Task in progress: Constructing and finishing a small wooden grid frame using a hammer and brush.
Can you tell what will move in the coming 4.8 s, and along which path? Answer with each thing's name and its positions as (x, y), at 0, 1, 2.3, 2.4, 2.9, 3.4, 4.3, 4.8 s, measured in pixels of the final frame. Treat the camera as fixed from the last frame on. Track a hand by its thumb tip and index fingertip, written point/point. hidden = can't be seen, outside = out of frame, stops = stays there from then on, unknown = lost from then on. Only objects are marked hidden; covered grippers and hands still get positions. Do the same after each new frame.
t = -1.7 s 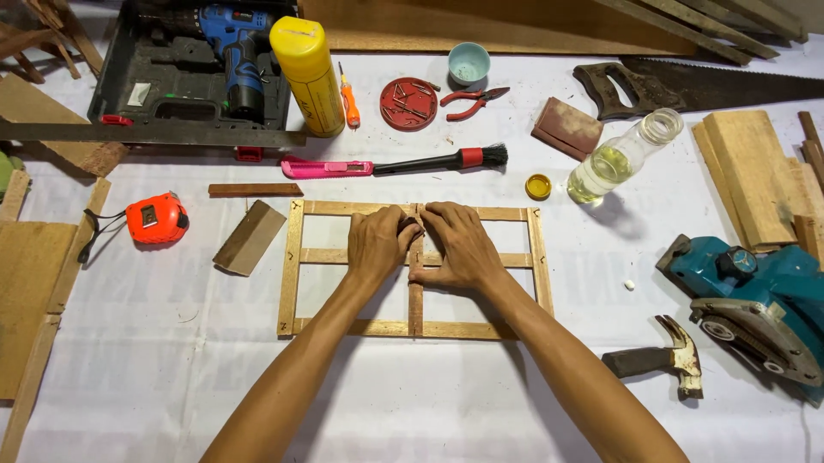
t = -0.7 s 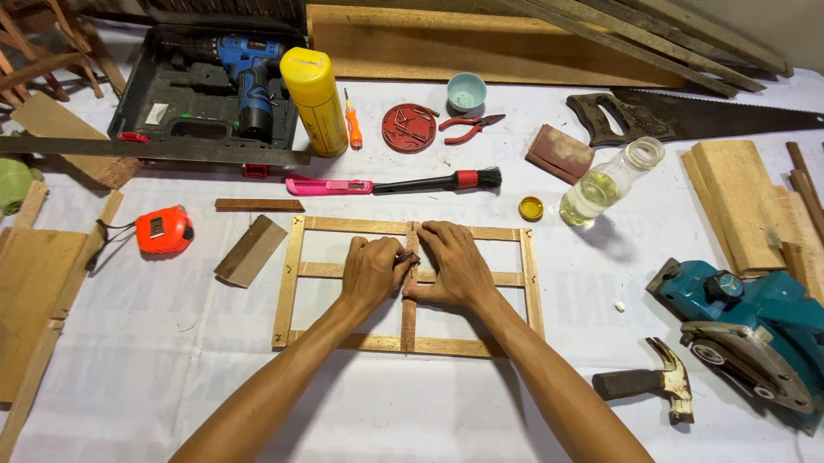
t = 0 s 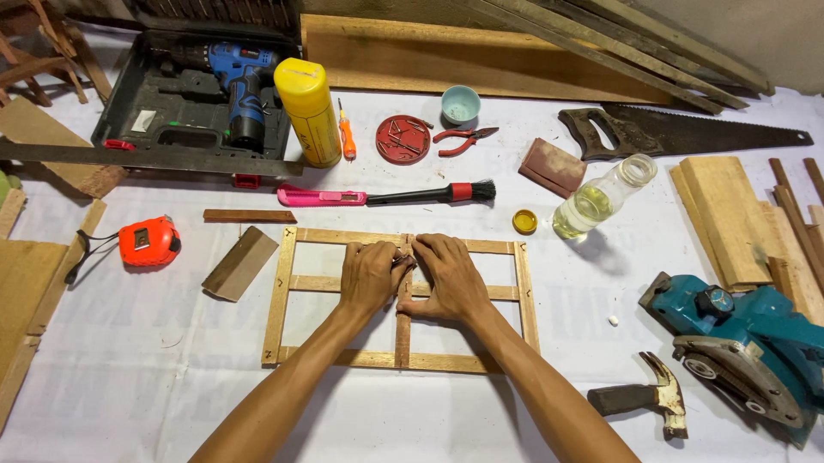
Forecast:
folded dark maroon sandpaper: (403, 256) (402, 274) (403, 268) (405, 253) (409, 268) (407, 275) (407, 244) (408, 258)
left hand: (413, 263)/(399, 263) (408, 274)/(394, 272) (405, 268)/(393, 268) (412, 256)/(397, 256) (413, 270)/(401, 265) (410, 274)/(397, 274) (412, 243)/(398, 247) (407, 255)/(398, 260)

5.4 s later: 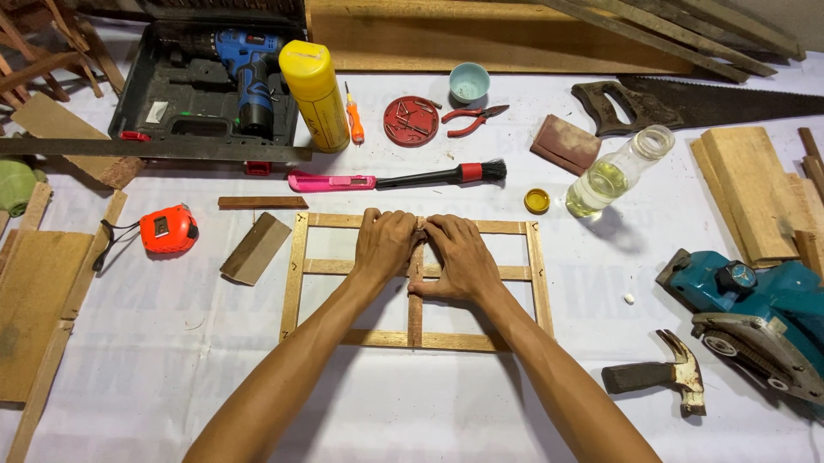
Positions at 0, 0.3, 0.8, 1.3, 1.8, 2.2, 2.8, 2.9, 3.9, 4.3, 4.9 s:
folded dark maroon sandpaper: (418, 233) (414, 251) (413, 235) (395, 213) (404, 213) (406, 209) (407, 213) (407, 222) (408, 226) (416, 249) (417, 247)
left hand: (424, 233)/(410, 233) (419, 249)/(405, 250) (412, 235)/(403, 239) (403, 212)/(393, 215) (414, 215)/(401, 226) (415, 210)/(404, 221) (414, 211)/(404, 219) (413, 222)/(403, 229) (414, 226)/(402, 236) (425, 248)/(411, 250) (430, 252)/(414, 249)

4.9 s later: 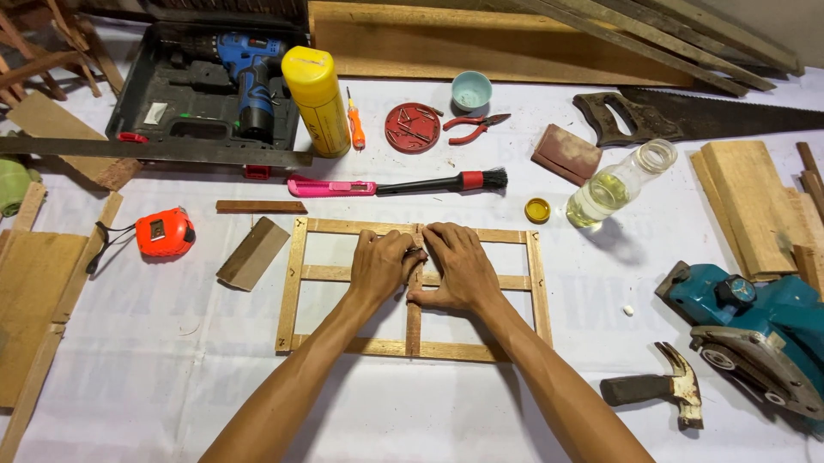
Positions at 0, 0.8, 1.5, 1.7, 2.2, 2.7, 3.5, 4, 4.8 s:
folded dark maroon sandpaper: (416, 253) (412, 240) (393, 292) (399, 299) (401, 332) (404, 334) (412, 312) (411, 289) (412, 304)
left hand: (429, 258)/(412, 255) (425, 241)/(408, 242) (405, 293)/(391, 273) (411, 307)/(399, 286) (402, 390)/(413, 321) (398, 368)/(410, 329) (427, 328)/(416, 307) (422, 293)/(404, 287) (425, 311)/(409, 305)
right hand: (410, 297)/(426, 230) (411, 296)/(428, 234) (427, 317)/(420, 263) (408, 355)/(413, 287) (429, 349)/(417, 296) (429, 345)/(418, 291) (423, 348)/(421, 287) (416, 358)/(420, 282) (419, 348)/(422, 274)

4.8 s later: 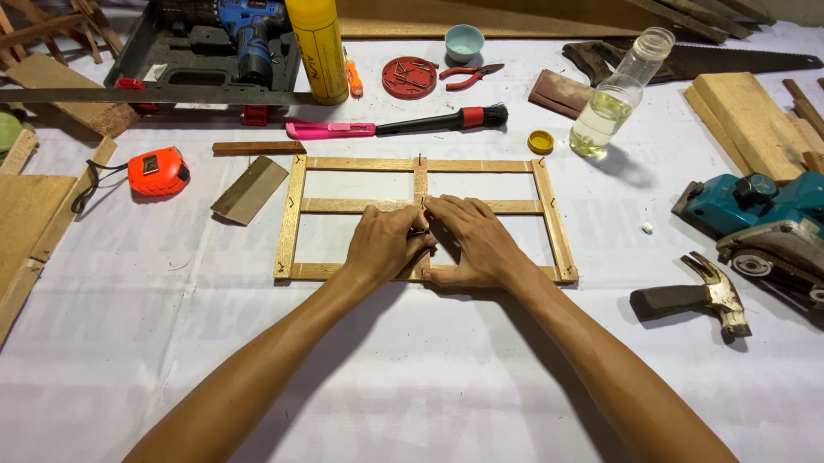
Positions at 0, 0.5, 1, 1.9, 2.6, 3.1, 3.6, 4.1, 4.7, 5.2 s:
folded dark maroon sandpaper: (420, 234) (417, 207) (414, 212) (391, 214) (507, 232) (626, 232) (626, 227) (618, 239) stops
left hand: (434, 240)/(416, 236) (432, 209)/(410, 210) (426, 217)/(408, 218) (405, 208)/(395, 195) (511, 204)/(502, 192) (622, 219)/(613, 198) (623, 221)/(613, 199) (541, 193)/(530, 165) (469, 134)/(453, 115) (466, 121)/(451, 108)
right hand: (429, 278)/(429, 200) (430, 289)/(432, 204) (428, 286)/(433, 207) (428, 274)/(433, 209) (511, 273)/(523, 213) (619, 265)/(632, 199) (621, 252)/(625, 198) (571, 209)/(582, 162) (491, 144)/(492, 104) (485, 121)/(486, 103)

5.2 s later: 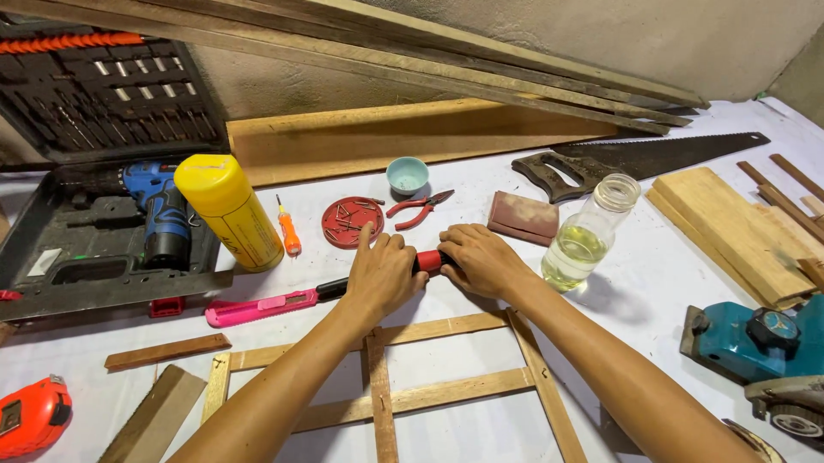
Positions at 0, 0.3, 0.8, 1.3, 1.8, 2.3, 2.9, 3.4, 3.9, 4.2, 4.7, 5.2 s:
black brush with red band: (398, 269) (399, 269) (415, 261) (435, 276) (469, 240) (468, 234) (428, 253) (312, 328) (283, 344) (303, 325) (272, 339) (304, 321)
left hand: (424, 276)/(405, 261) (423, 277)/(406, 262) (463, 301)/(434, 296) (482, 287)/(481, 292) (506, 262)/(488, 254) (503, 261)/(489, 254) (454, 245)/(462, 266) (337, 324)/(358, 333) (319, 348)/(327, 355) (341, 336)/(341, 345) (320, 353)/(326, 349) (348, 335)/(348, 335)
right hand: (445, 271)/(443, 250) (449, 274)/(450, 258) (479, 298)/(494, 285) (532, 359)/(537, 295) (524, 339)/(523, 262) (520, 337)/(523, 262) (527, 327)/(531, 260) (446, 416)/(424, 343) (380, 436)/(388, 334) (378, 441)/(393, 341) stops

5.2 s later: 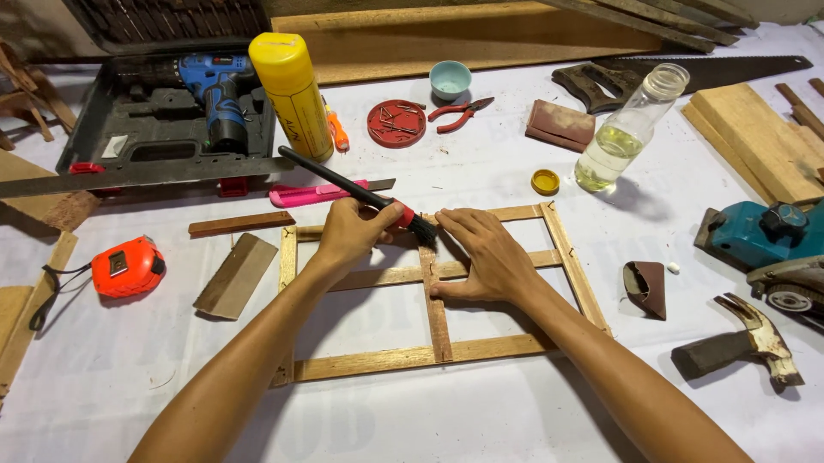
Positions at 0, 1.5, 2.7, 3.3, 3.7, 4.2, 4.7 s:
black brush with red band: (362, 194) (346, 255) (365, 229) (358, 246) (355, 225) (342, 226) (412, 199)
left hand: (401, 207)/(398, 212) (399, 255)/(394, 239) (417, 241)/(407, 235) (406, 252)/(397, 237) (405, 231)/(392, 225) (400, 227)/(382, 212) (477, 210)/(457, 197)
right hand: (431, 293)/(441, 214) (437, 315)/(422, 250) (439, 286)/(434, 249) (436, 297)/(429, 250) (430, 285)/(417, 222) (436, 289)/(422, 223) (540, 253)/(509, 206)

